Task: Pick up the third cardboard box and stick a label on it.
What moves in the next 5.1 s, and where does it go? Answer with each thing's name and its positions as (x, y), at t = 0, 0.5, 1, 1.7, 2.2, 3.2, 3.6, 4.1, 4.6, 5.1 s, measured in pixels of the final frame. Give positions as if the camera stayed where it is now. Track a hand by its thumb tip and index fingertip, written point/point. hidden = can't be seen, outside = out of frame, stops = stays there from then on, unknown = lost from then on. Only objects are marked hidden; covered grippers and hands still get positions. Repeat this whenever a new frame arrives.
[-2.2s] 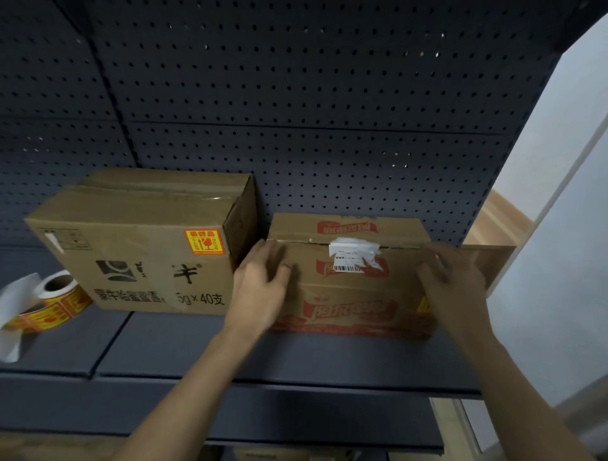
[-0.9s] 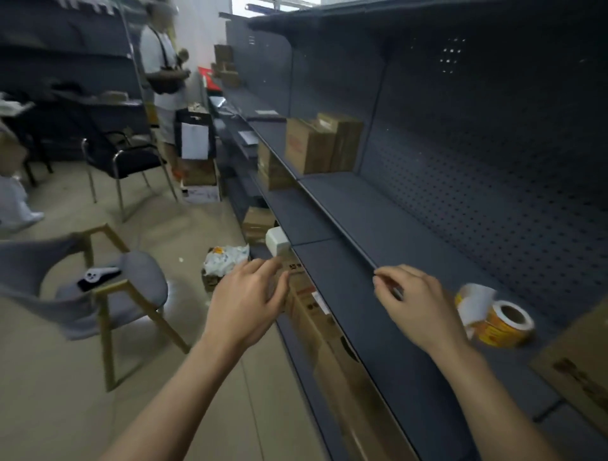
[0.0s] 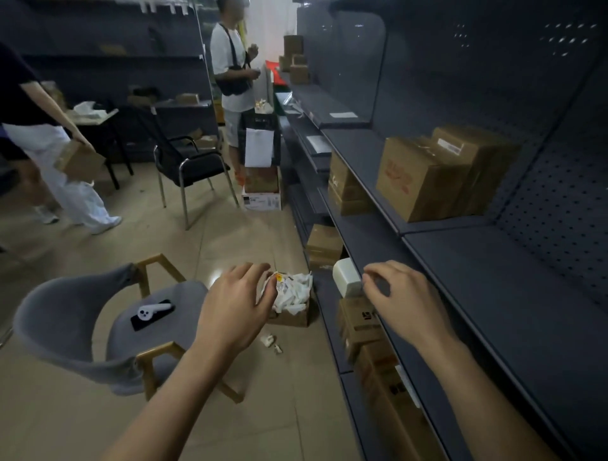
cardboard box printed MAKEUP: (421, 179) (421, 179) (421, 179) (415, 176) (420, 169) (523, 265) outside outside outside outside
left hand: (272, 278)/(268, 275) (294, 200)/(295, 205) (376, 185)/(378, 183) (396, 135)/(393, 145) (398, 136)/(383, 144) (491, 202)/(512, 215) (578, 288)/(604, 309) outside outside outside
right hand: (366, 277)/(364, 271) (363, 217)/(366, 215) (426, 202)/(430, 202) (434, 151)/(451, 159) (417, 157)/(464, 156) (512, 244)/(588, 260) (604, 383)/outside outside outside outside

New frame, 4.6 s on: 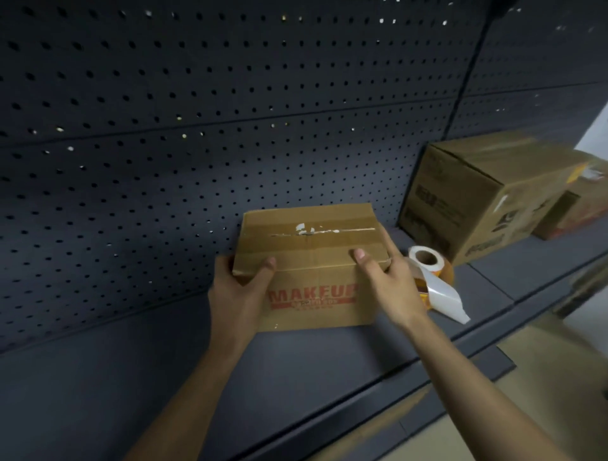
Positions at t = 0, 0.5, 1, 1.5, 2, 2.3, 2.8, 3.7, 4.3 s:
cardboard box printed MAKEUP: (310, 266) (291, 256) (298, 255) (290, 259) stops
roll of yellow fragile labels: (428, 269) (428, 269) (428, 269) (414, 277) (418, 274) (427, 268) (431, 259) (432, 259) (425, 255)
yellow and red fragile sticker: hidden hidden hidden hidden hidden hidden (440, 278) (427, 277) (437, 274)
left hand: (270, 256)/(255, 256) (252, 250)/(228, 245) (293, 245)/(286, 236) (411, 245)/(411, 238) (392, 283)/(407, 264) (417, 283)/(414, 280) (428, 280)/(432, 287) (423, 294)/(432, 290) (403, 294)/(407, 302)
right hand: (357, 250)/(361, 223) (330, 240)/(332, 214) (357, 235)/(360, 203) (431, 262)/(429, 256) (445, 276)/(432, 271) (461, 260)/(448, 246) (435, 294)/(432, 284) (432, 296)/(432, 296) (452, 273)/(452, 276)

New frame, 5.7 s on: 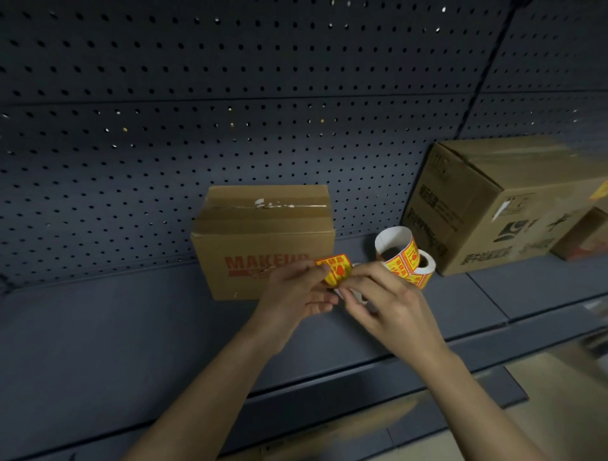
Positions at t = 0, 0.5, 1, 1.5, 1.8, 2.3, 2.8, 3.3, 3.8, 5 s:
yellow and red fragile sticker: (334, 270) (329, 277) (319, 249) (315, 255) (315, 248) stops
left hand: (329, 265)/(334, 274) (317, 268)/(324, 275) (306, 252)/(312, 249) (301, 250)/(290, 218) (311, 253)/(295, 222) (298, 242)/(295, 219) (303, 246)/(295, 218) (303, 245)/(294, 219) (304, 243)/(296, 220) (308, 241)/(293, 220)
right hand: (344, 284)/(344, 281) (346, 263)/(346, 257) (332, 251)/(331, 255) (328, 249)/(327, 252) (328, 246)/(327, 247) (331, 242)/(330, 244) (331, 241)/(330, 242) (332, 243)/(331, 242) (337, 239)/(341, 237) (325, 243)/(328, 226)

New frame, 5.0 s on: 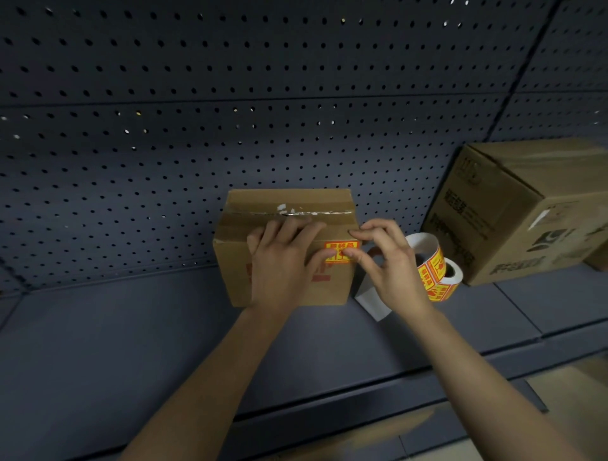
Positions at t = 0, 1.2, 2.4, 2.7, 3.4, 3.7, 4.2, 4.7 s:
cardboard box printed MAKEUP: (287, 244) (292, 247) (292, 284) (285, 287) (290, 284) (278, 280) (292, 271) (288, 269)
left hand: (332, 248)/(316, 225) (255, 247)/(231, 217) (256, 239)/(260, 214) (249, 240)/(261, 222) (285, 305)/(256, 236) (247, 285)/(221, 238) (219, 230)/(225, 244) (214, 223)/(221, 246)
right hand: (351, 250)/(353, 232) (359, 206)/(367, 187) (343, 272)/(358, 290) (331, 281)/(350, 301) (299, 202)/(301, 187) (324, 212)/(326, 204) (347, 251)/(356, 228) (343, 252)/(356, 232)

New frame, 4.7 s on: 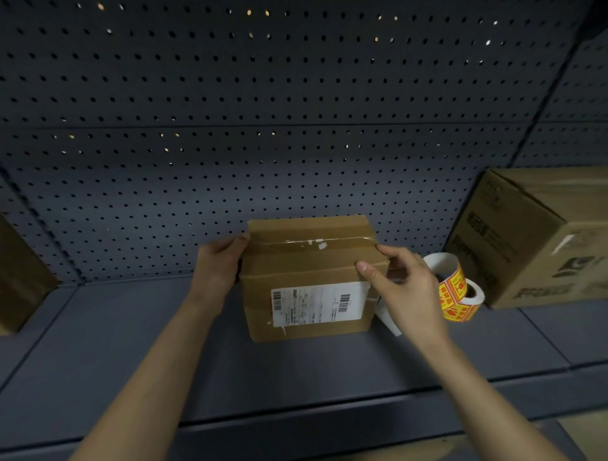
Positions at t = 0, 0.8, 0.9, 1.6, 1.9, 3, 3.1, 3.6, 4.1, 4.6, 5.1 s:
roll of yellow fragile labels: (455, 290) (456, 288) (457, 289) (470, 292) (469, 292) (477, 286) (478, 287) (487, 290) (475, 298) stops
yellow and red fragile sticker: hidden hidden hidden hidden (452, 306) (461, 287) (459, 287) (463, 303) (503, 291) (464, 294) (423, 291)
left hand: (248, 231)/(253, 251) (395, 226)/(401, 220) (424, 240)/(429, 233) (447, 299)/(454, 282) (440, 307)/(445, 289) (446, 290)/(444, 290) (449, 289)/(447, 291) (456, 303)/(463, 302) (439, 299)/(440, 300) (445, 284)/(447, 295) (414, 290)/(423, 290)
right hand: (364, 263)/(376, 247) (454, 286)/(444, 276) (462, 300)/(450, 288) (457, 285)/(451, 283) (460, 278)/(456, 281) (472, 289)/(466, 288) (471, 297)/(464, 293) (468, 306)/(462, 302) (529, 291)/(520, 293) (486, 298)/(485, 299) (431, 310)/(424, 307)

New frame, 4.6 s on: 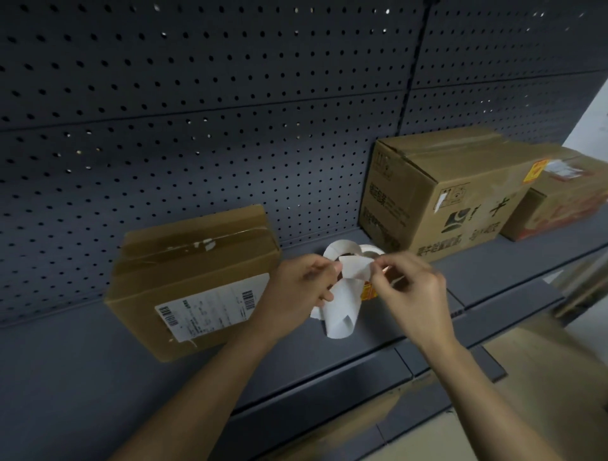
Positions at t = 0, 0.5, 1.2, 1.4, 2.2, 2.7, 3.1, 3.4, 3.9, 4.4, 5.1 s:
yellow and red fragile sticker: (355, 268) (313, 274) (281, 292) (270, 298) (265, 283) (261, 275) (261, 275) (264, 273) stops
left hand: (337, 263)/(340, 273) (307, 275)/(310, 275) (260, 293)/(264, 287) (250, 296)/(254, 291) (250, 278)/(234, 235) (255, 274)/(243, 234) (248, 269)/(243, 242) (252, 272)/(242, 244) (255, 278)/(239, 250) stops
right hand: (376, 268)/(374, 269) (322, 292)/(318, 290) (303, 286)/(297, 285) (289, 290)/(287, 291) (282, 277)/(281, 281) (278, 270)/(279, 274) (279, 270)/(278, 274) (282, 265)/(281, 269) (279, 267)/(277, 269) (282, 268)/(280, 266) (272, 259)/(272, 251)

